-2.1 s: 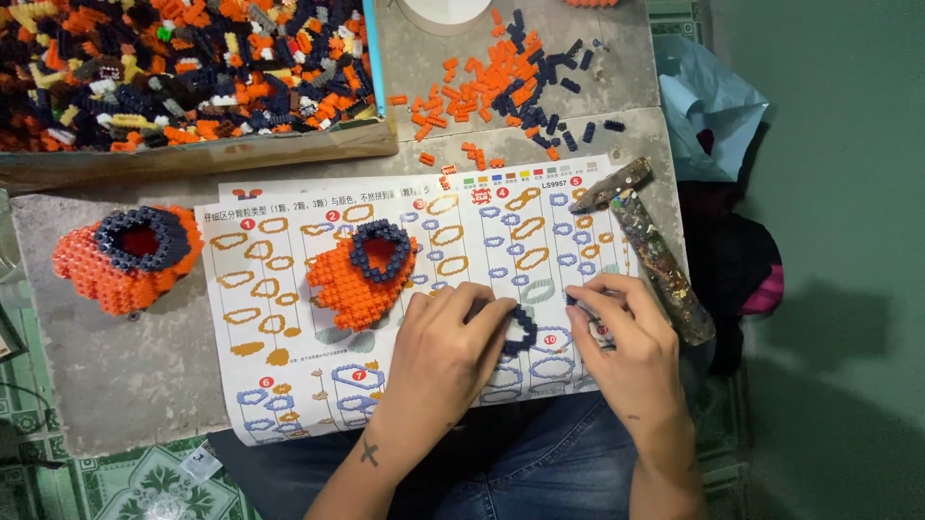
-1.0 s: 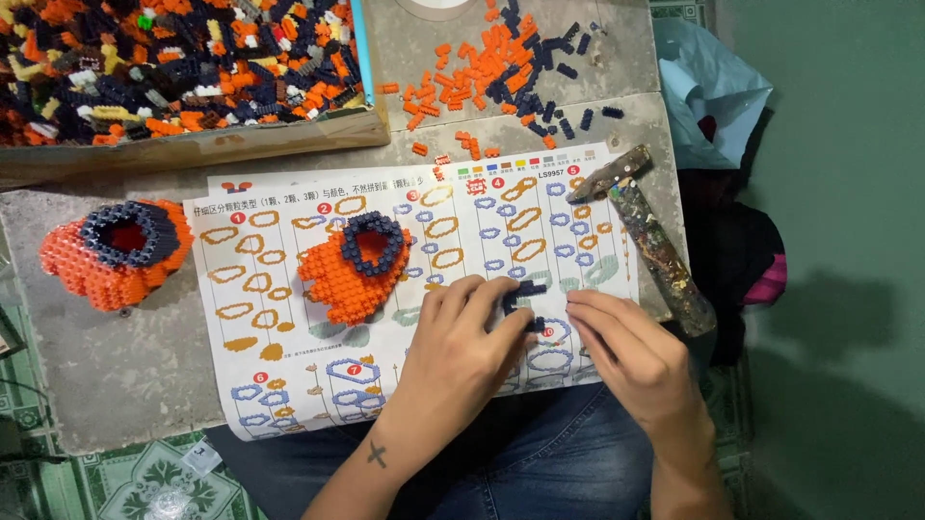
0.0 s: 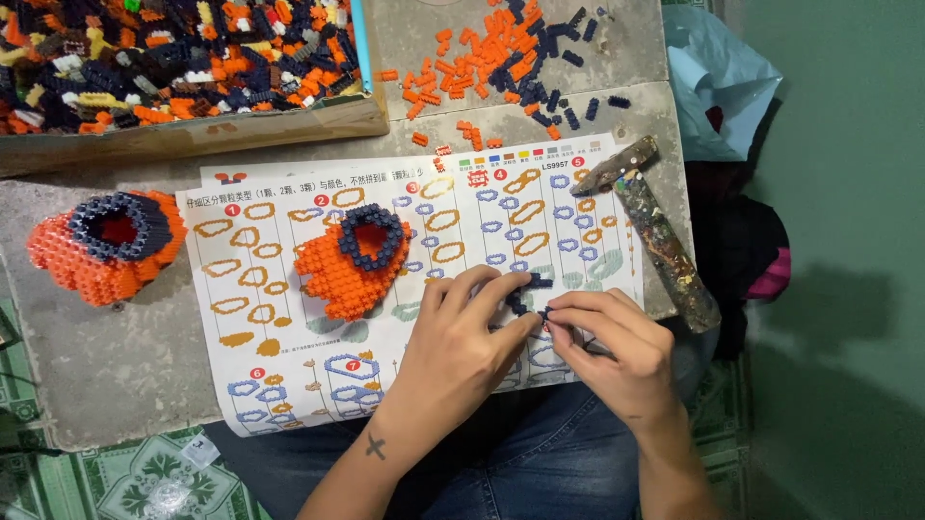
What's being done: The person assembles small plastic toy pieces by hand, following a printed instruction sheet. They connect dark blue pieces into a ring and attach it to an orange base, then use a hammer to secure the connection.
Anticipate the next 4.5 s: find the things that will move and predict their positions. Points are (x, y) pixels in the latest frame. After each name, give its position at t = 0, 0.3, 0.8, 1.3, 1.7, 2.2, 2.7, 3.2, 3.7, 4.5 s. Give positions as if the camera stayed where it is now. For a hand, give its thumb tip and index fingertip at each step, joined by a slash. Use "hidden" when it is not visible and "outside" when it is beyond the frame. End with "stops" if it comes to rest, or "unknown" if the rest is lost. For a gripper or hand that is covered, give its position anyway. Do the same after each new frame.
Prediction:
dark blue brick ring: (523, 296) (523, 293) (528, 290) (502, 292) (485, 282) (511, 316) (516, 341) (515, 333) (514, 331) (511, 324)
left hand: (529, 335)/(532, 315) (529, 331)/(533, 311) (533, 319)/(542, 312) (502, 320)/(505, 305) (483, 307)/(482, 302) (502, 345)/(506, 330) (493, 367)/(504, 343) (488, 361)/(495, 327) stops
right hand: (555, 330)/(553, 312) (557, 327)/(555, 309) (559, 314)/(553, 315) (522, 325)/(515, 314) (506, 305)/(501, 302) (537, 323)/(528, 294) (550, 341)/(540, 312) (544, 338)/(534, 304) (544, 328)/(530, 298) (542, 321)/(527, 289)

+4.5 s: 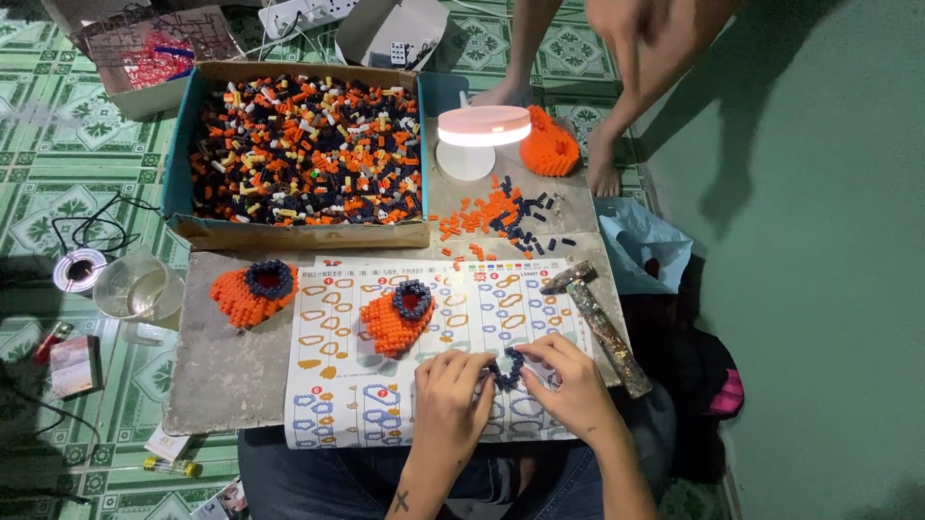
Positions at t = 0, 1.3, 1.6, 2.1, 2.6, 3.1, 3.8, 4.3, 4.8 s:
left hand: (490, 383)/(494, 356) (494, 393)/(493, 371) stops

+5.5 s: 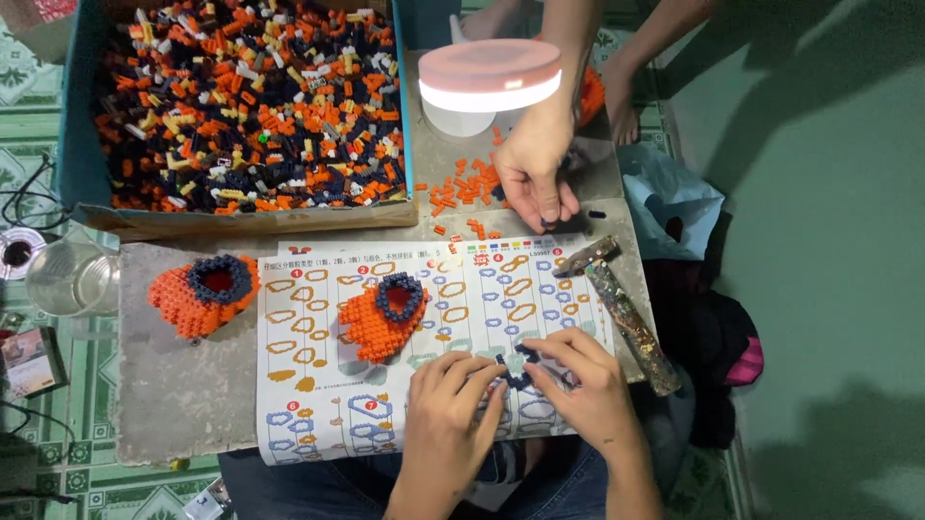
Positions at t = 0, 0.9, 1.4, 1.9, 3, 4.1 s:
dark blue brick ring: (516, 367) (524, 369) (526, 371) (522, 377) (504, 381) (489, 374)
left hand: (502, 392)/(502, 371) (520, 226)/(526, 230) (512, 262)/(521, 253) (506, 361)/(515, 352) (492, 400)/(491, 378) (495, 402)/(495, 388)
right hand: (531, 373)/(525, 347) (537, 364)/(532, 349) (538, 371)/(532, 355) (530, 393)/(527, 358) (538, 373)/(530, 360) (543, 388)/(536, 366)

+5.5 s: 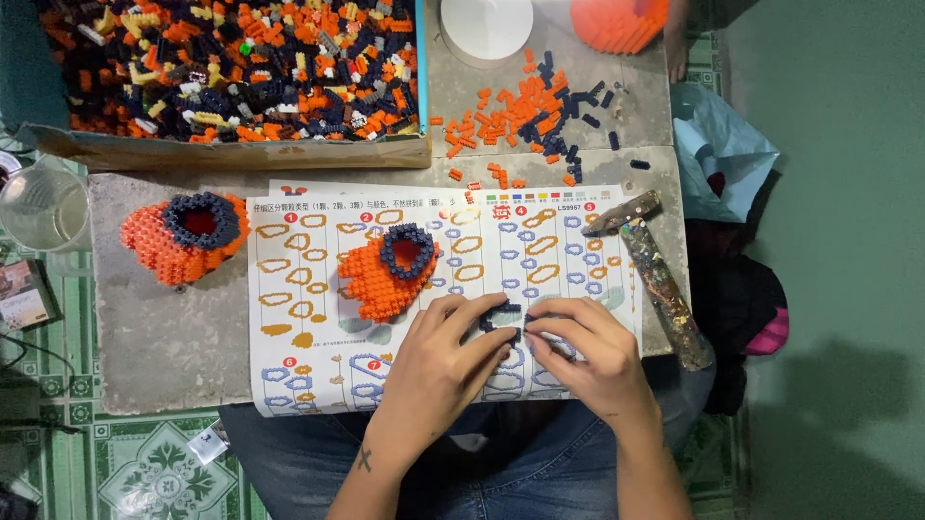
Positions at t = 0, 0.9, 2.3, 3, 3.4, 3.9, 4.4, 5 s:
dark blue brick ring: (502, 321) (503, 325) (525, 320) (528, 332) (528, 335) stops
right hand: (533, 341)/(531, 328) (531, 348)/(531, 333) (533, 355)/(543, 314) (537, 360)/(536, 315) (539, 361)/(535, 319) (541, 367)/(534, 323) (542, 366)/(534, 322) (535, 369)/(534, 337)

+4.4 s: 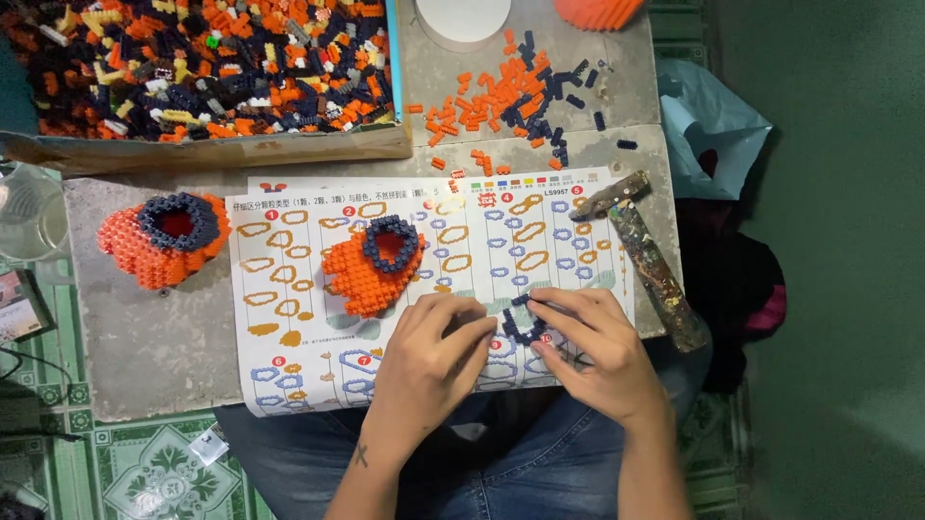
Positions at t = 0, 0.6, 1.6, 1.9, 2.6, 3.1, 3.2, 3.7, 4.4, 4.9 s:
dark blue brick ring: (523, 321) (520, 327) (525, 319) (527, 311) (518, 305) (514, 300) (515, 300) (515, 313) (509, 332) (509, 332)
small dark blue brick: hidden hidden hidden hidden (552, 106) (550, 106) (548, 108) (527, 256) (506, 315) (505, 316)
left hand: (485, 343)/(493, 321) (503, 337)/(504, 319) (508, 337)/(505, 320) (508, 323)/(509, 309) (497, 320)/(500, 301) (493, 317)/(497, 292) (492, 319)/(497, 293) (489, 323)/(498, 296) (496, 337)/(505, 312) (495, 337)/(506, 311)
right hand: (539, 351)/(528, 307) (531, 355)/(529, 322) (540, 350)/(539, 321) (605, 173)/(598, 149) (569, 116)/(563, 96) (561, 118)/(558, 104) (557, 119)/(556, 106) (547, 265)/(530, 247) (524, 324)/(515, 307) (522, 329)/(521, 310)

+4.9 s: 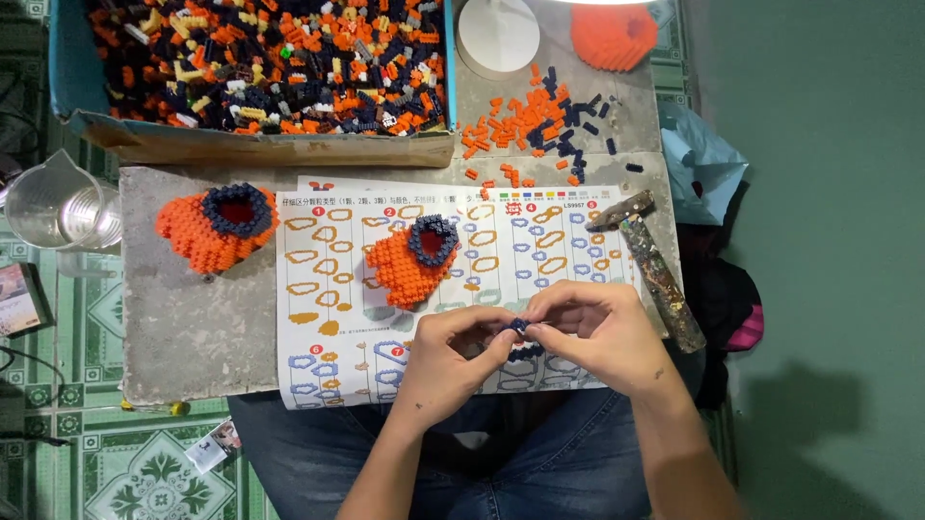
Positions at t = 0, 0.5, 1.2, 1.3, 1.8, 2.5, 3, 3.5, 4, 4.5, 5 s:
dark blue brick ring: (523, 339) (519, 338) (521, 340) (519, 334) (520, 333) (518, 332) (519, 318) (542, 309) (547, 313) (546, 333) (548, 335)
orange brick base with dark blue rim: (412, 261) (412, 261) (412, 261) (412, 261) (412, 261) (412, 261) (412, 261) (412, 261) (412, 261) (412, 261) (407, 282)
left hand: (512, 342)/(521, 320) (519, 341)/(519, 319) (516, 342)/(519, 321) (510, 335)/(514, 319) (515, 329)/(519, 315) (518, 331)/(516, 314) (511, 330)/(519, 302) (531, 340)/(533, 304) (538, 328)/(537, 297) (422, 287)/(387, 228) (431, 304)/(388, 233)
right hand: (534, 338)/(533, 319) (531, 338)/(530, 322) (534, 345)/(529, 317) (539, 344)/(533, 306) (532, 330)/(527, 315) (530, 329)/(525, 315) (533, 311)/(527, 299) (554, 339)/(559, 297) (545, 341)/(560, 293) (557, 357)/(556, 313) (558, 355)/(567, 320)

